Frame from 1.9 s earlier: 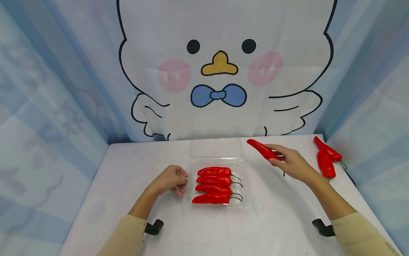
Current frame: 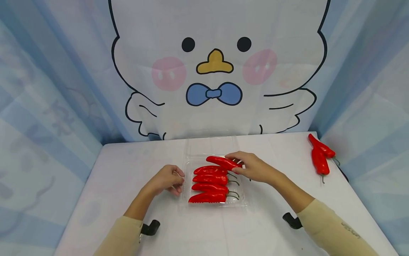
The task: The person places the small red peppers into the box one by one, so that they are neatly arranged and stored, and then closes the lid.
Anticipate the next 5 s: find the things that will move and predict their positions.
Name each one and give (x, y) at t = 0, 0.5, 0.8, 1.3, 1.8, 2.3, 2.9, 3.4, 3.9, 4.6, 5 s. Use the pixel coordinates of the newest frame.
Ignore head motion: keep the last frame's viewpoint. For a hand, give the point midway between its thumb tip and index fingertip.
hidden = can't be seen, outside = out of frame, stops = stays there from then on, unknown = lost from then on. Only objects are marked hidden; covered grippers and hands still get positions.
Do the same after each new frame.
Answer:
slender red pepper: (224, 163) (218, 165) (216, 166) (212, 167) stops
right hand: (229, 164) (225, 165) (222, 164) (219, 166) (218, 166) (218, 167) (218, 165) (217, 166) (217, 165) (217, 166) (220, 164)

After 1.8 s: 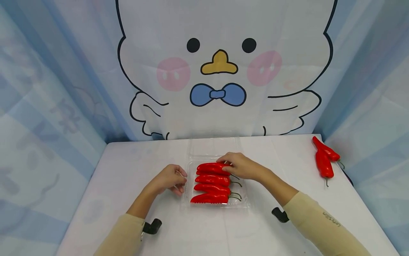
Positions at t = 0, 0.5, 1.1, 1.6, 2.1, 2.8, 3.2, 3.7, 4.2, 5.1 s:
right hand: (221, 166) (221, 168) (221, 166) (220, 166) (220, 166) (220, 167) (223, 164) (238, 158) (259, 155) (296, 151)

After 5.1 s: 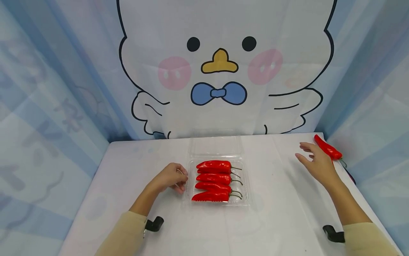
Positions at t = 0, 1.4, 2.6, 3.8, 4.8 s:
plump red pepper: hidden (325, 161) (325, 162) (323, 163) (308, 157)
right hand: (297, 150) (327, 161) (327, 162) (326, 163) (309, 158)

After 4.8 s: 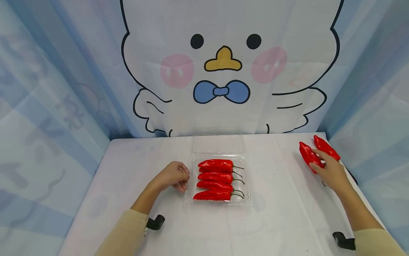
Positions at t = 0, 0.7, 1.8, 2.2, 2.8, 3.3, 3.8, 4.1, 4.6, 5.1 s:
plump red pepper: (311, 157) (290, 154) (254, 156) (243, 157) (230, 161) (220, 167) (216, 170) (216, 171) (215, 174) (215, 175)
right hand: (311, 158) (290, 155) (258, 157) (246, 159) (233, 163) (226, 168) (221, 170) (220, 171) (219, 174) (219, 176)

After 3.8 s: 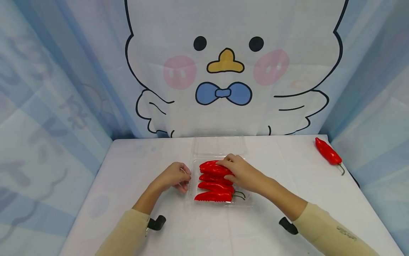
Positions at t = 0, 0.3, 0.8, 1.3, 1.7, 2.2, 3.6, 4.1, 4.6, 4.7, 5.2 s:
right hand: (222, 171) (221, 172) (220, 175) (220, 177) (220, 177) (220, 177) (225, 174) (238, 167) (255, 163) (258, 161) (277, 155)

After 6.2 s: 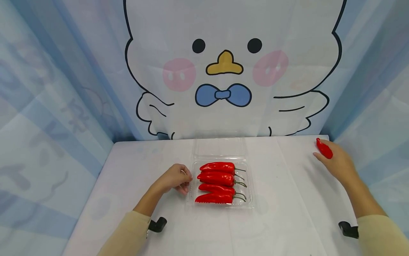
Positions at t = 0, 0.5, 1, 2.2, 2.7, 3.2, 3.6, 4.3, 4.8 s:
red pepper with curved stem: (328, 151) (329, 150) (328, 151) (327, 152) (328, 153) (324, 153) (321, 151) (307, 151) (293, 153)
right hand: (317, 147) (327, 149) (331, 152) (330, 154) (333, 155) (329, 155) (325, 153) (310, 153) (296, 155)

